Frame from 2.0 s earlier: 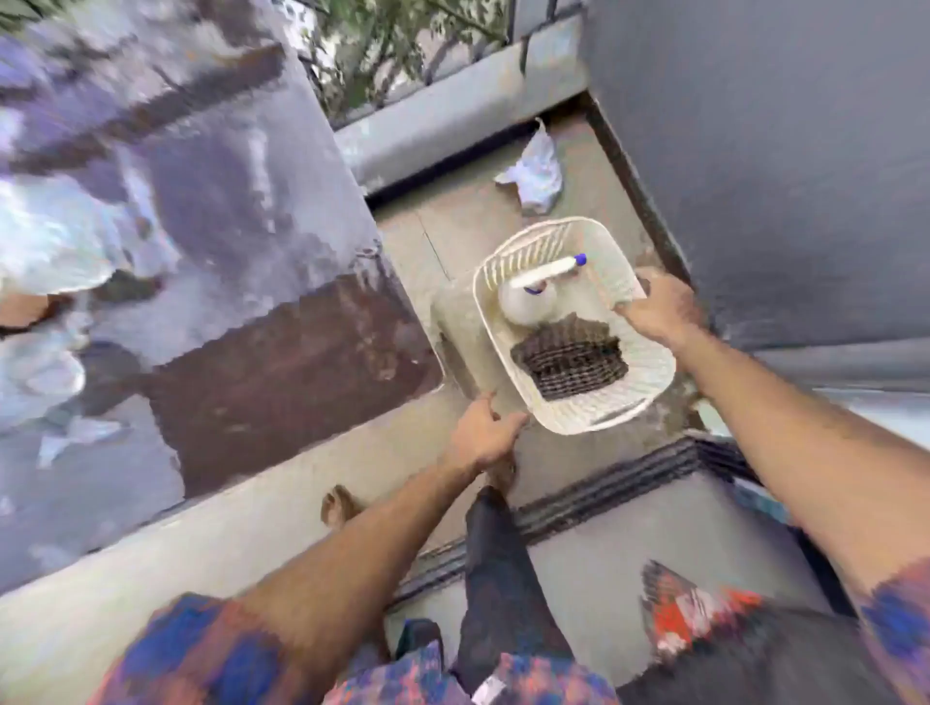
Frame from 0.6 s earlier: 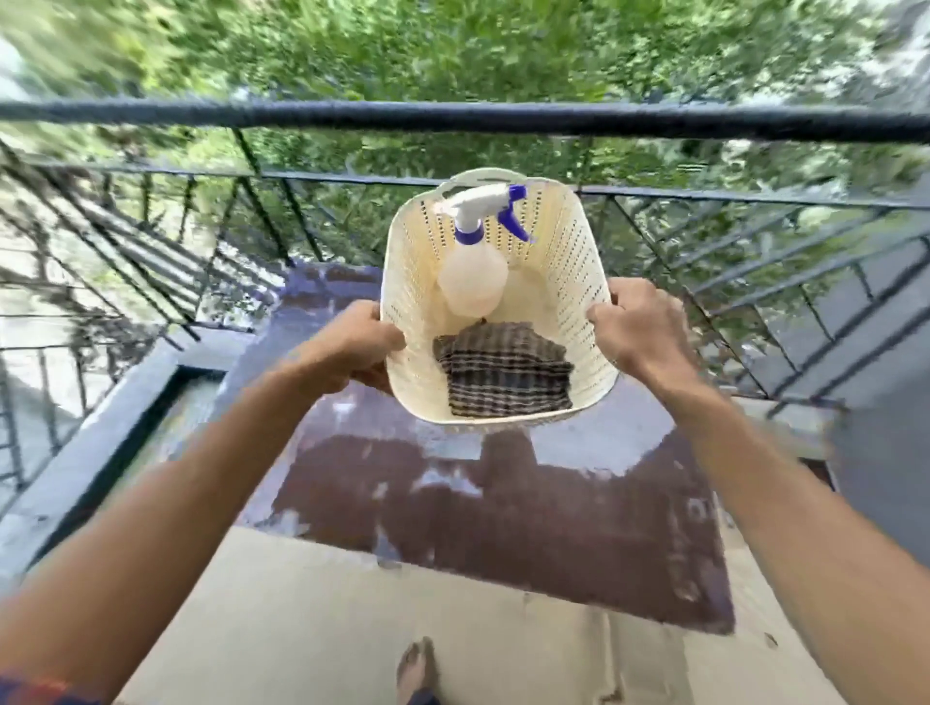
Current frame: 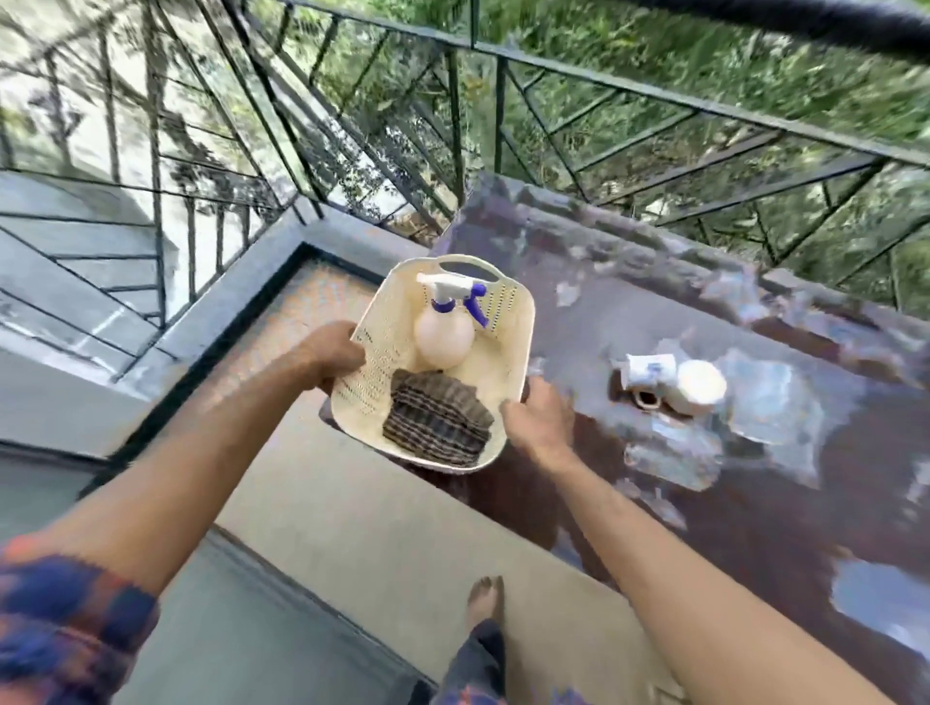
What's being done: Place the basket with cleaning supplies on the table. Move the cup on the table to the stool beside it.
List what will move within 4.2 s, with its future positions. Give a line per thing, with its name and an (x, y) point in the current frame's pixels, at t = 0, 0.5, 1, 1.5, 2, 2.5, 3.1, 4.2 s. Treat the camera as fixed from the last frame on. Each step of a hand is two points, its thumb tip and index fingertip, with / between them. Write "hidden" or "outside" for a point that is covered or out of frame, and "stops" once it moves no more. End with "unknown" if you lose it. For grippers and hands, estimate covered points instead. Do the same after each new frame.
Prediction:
cream plastic basket: (433, 363) (423, 359) (409, 360) stops
dark checked cloth: (437, 417) (420, 406) (432, 396) stops
clear textured glass: (674, 452) (674, 452) (674, 452) (678, 451) (656, 451) (813, 506) outside outside
clear glass tumbler: (761, 400) (761, 400) (761, 400) (768, 400) (740, 403) outside outside outside
left hand: (352, 360)/(369, 356) (348, 347)/(366, 336) (514, 334)/(521, 325) (694, 483)/(685, 430) (678, 485)/(673, 425) (851, 553)/(848, 473) outside outside
right hand: (506, 404)/(509, 396) (463, 397)/(494, 383) (588, 407)/(599, 417) (771, 418)/(810, 403) (743, 374)/(791, 361) outside outside outside

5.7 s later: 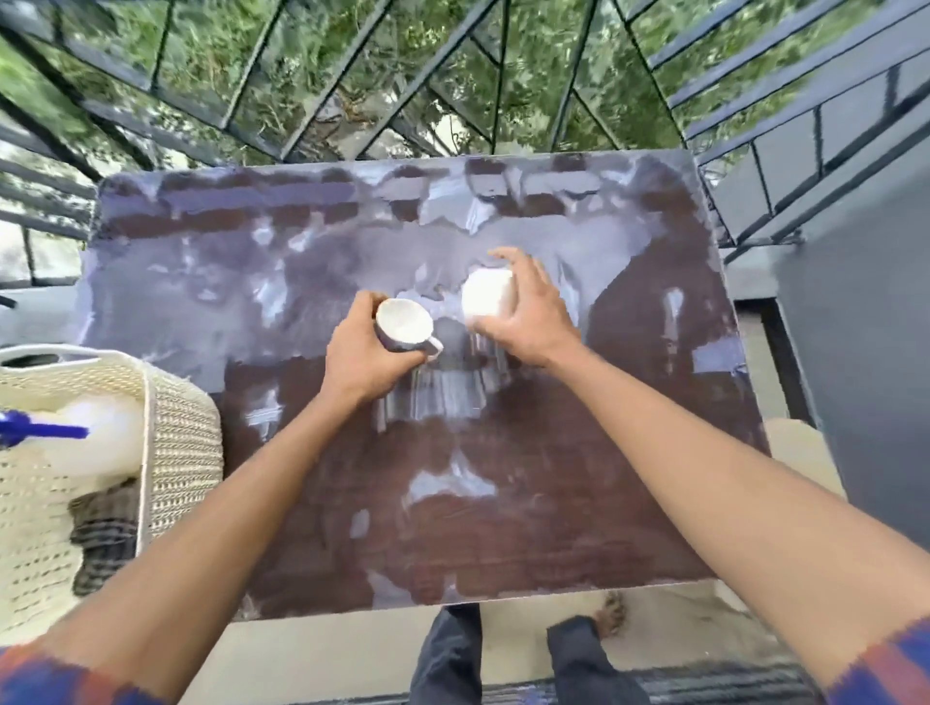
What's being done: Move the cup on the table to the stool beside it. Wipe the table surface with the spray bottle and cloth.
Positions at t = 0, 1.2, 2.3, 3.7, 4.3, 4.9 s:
white spray bottle with blue nozzle: (84, 436) (84, 436) (84, 436) outside outside outside
dark checked cloth: (106, 535) (106, 535) (106, 535) (106, 535) (118, 565) (73, 487)
white mug with blue print: (405, 327) (804, 473) stops
cream cup: (488, 295) (812, 514) (844, 529) stops
left hand: (436, 352)/(394, 311) (799, 502)/(797, 456) (491, 412)/(499, 402) (15, 431)/(11, 392) outside outside
right hand: (472, 322)/(491, 261) (810, 536)/(848, 502) (588, 402)/(588, 390) outside (114, 560)/(151, 504) (16, 460)/(50, 455)

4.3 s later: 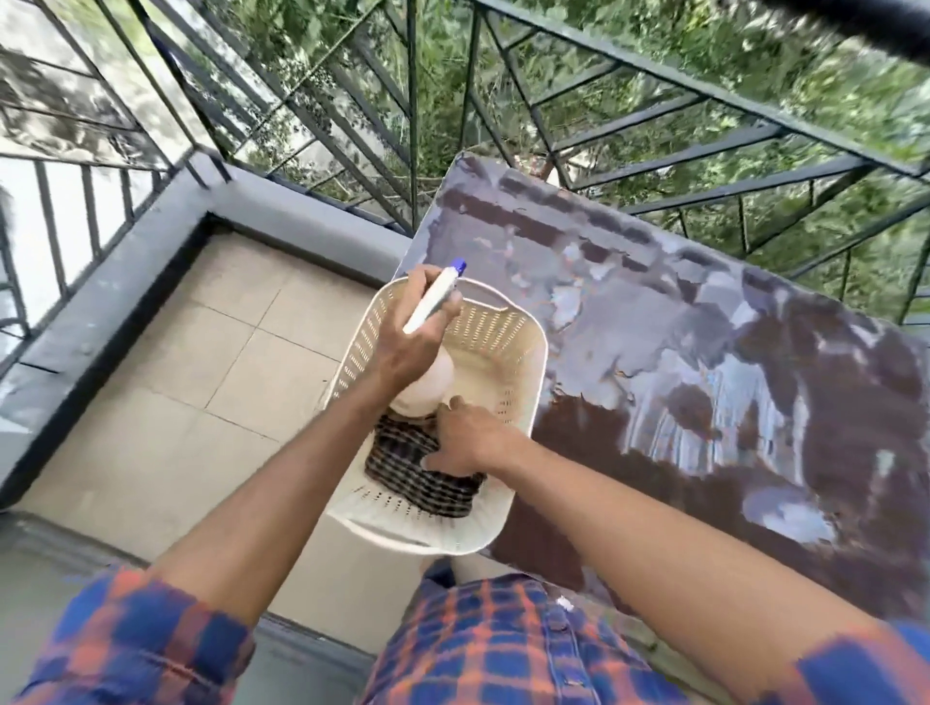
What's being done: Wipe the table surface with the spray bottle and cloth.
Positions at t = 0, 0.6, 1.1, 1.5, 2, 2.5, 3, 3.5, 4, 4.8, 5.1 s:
white spray bottle with blue nozzle: (423, 366) (357, 370) (711, 433) (815, 437) (865, 412) outside (809, 449) (823, 495) (914, 540) (864, 436) (824, 393)
dark checked cloth: (418, 465) (465, 402) (802, 347) outside outside outside outside (926, 460) outside (925, 379) (871, 364)
left hand: (459, 294)/(456, 287) (336, 262)/(358, 257) (703, 289)/(715, 311) (785, 332)/(804, 347) (856, 323)/(867, 341) outside (791, 356)/(800, 368) (800, 395)/(813, 409) (905, 445)/(917, 454) (825, 364)/(841, 368) (800, 326)/(812, 337)
right hand: (426, 461)/(443, 427) (440, 362)/(454, 368) (782, 332)/(777, 316) (923, 410)/(925, 417) outside outside (909, 453)/(915, 449) (891, 446)/(912, 460) outside (877, 361)/(892, 348) (824, 369)/(819, 346)

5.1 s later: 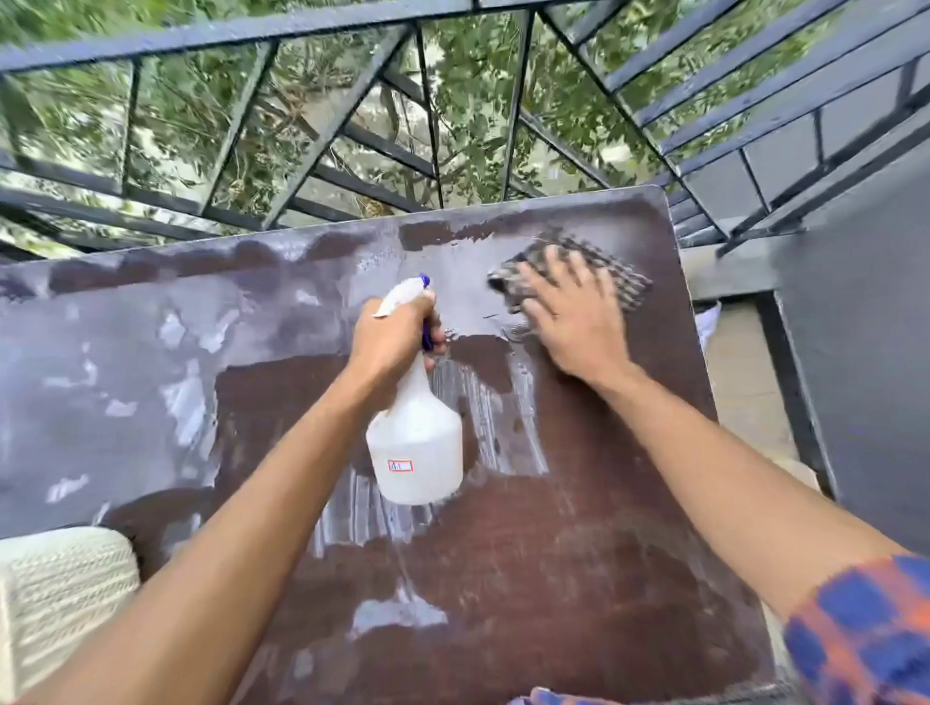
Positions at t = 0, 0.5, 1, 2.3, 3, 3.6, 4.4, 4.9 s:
white spray bottle with blue nozzle: (414, 429) (349, 442) (307, 463) (255, 520) (333, 590) (436, 539) (373, 469) (266, 529)
dark checked cloth: (570, 276) (483, 275) (378, 283) (353, 361) (585, 337) (662, 324) (609, 214) (308, 326)
left hand: (426, 302)/(434, 316) (356, 312)/(363, 325) (304, 334)/(311, 346) (245, 376)/(252, 399) (334, 433)/(342, 453) (460, 390)/(465, 413) (384, 330)/(387, 346) (261, 385)/(271, 404)
right hand: (532, 302)/(526, 270) (448, 306)/(442, 272) (347, 324)/(334, 287) (325, 428)/(310, 394) (535, 362)/(550, 317) (637, 336)/(661, 300) (550, 221)/(564, 187) (287, 391)/(274, 363)

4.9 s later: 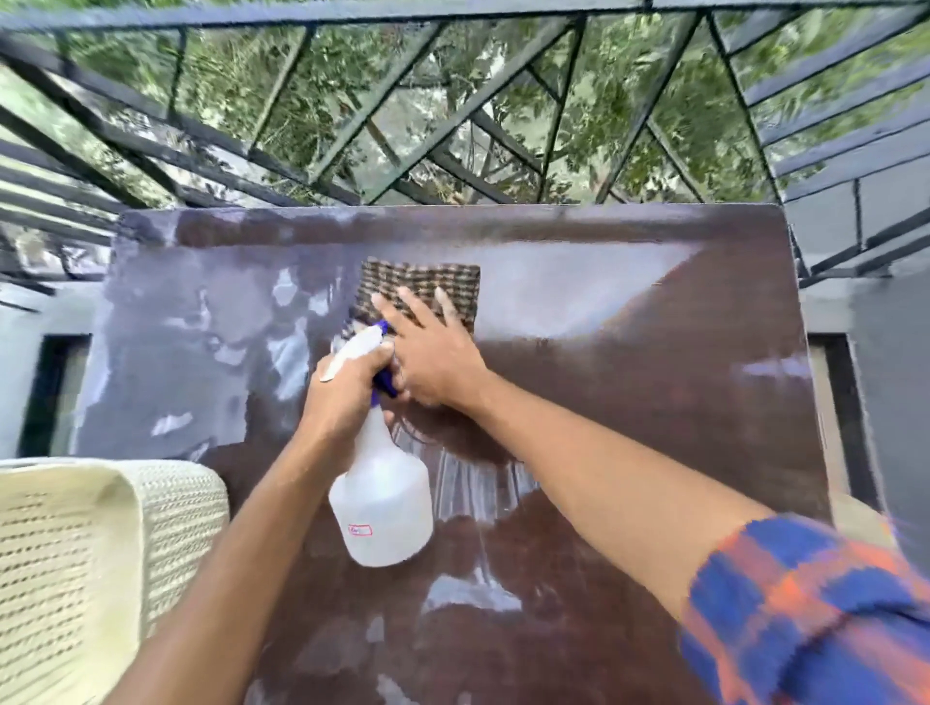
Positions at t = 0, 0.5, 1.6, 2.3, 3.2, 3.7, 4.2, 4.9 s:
white spray bottle with blue nozzle: (379, 487) (440, 632) outside outside outside outside outside outside
dark checked cloth: (416, 301) (659, 400) (852, 602) (609, 663) outside outside outside outside
left hand: (386, 348)/(396, 367) (462, 470)/(472, 499) (658, 591)/(667, 611) (398, 658)/(409, 676) outside outside outside outside
right hand: (391, 361)/(375, 332) (650, 432)/(631, 398) (869, 603)/(856, 552) (617, 668)/(590, 614) outside outside/(875, 699) outside outside

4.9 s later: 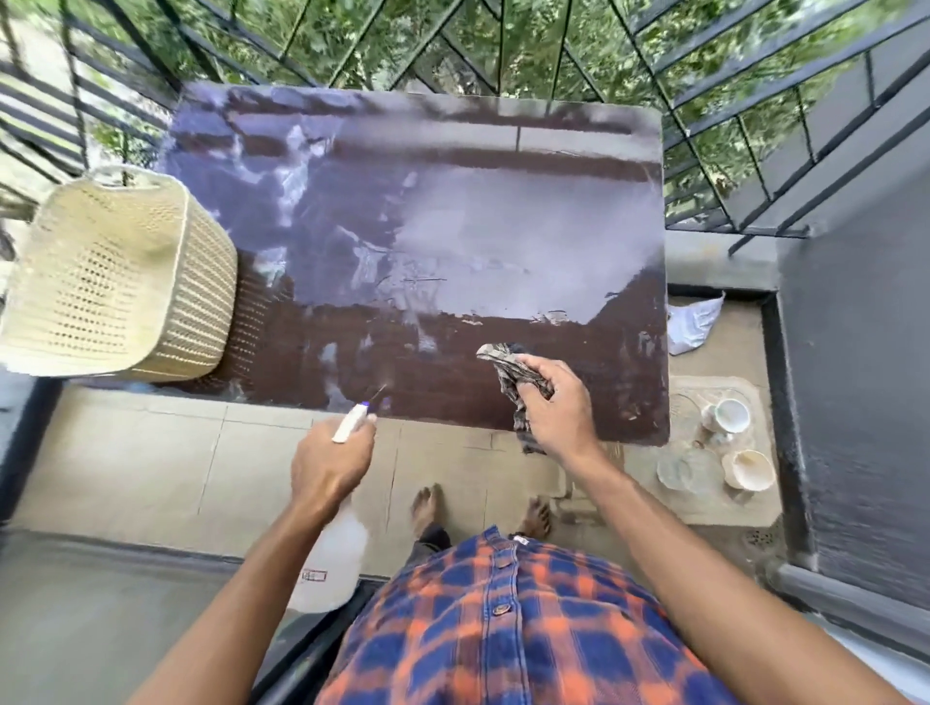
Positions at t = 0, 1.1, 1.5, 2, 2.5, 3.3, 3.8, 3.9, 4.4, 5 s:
white spray bottle with blue nozzle: (328, 545) (267, 472) (261, 470) (270, 475) (303, 457) (372, 451) (480, 459) (499, 459) (527, 460) (406, 485)
dark checked cloth: (517, 385) (384, 242) (381, 312) (413, 367) (427, 386) (598, 323) (618, 398) (651, 344) (642, 425) (444, 389)
left hand: (369, 410)/(365, 449) (276, 374)/(277, 389) (281, 371)/(281, 385) (294, 376)/(290, 389) (325, 355)/(329, 370) (405, 351)/(410, 365) (515, 364)/(521, 378) (533, 365)/(539, 378) (558, 363)/(565, 376) (415, 384)/(423, 389)
right hand: (528, 386)/(515, 361) (359, 270)/(354, 245) (378, 339)/(360, 324) (430, 386)/(397, 388) (438, 422)/(400, 410) (576, 344)/(583, 308) (621, 428)/(587, 393) (656, 371)/(632, 338) (656, 465)/(651, 418) (429, 421)/(401, 402)

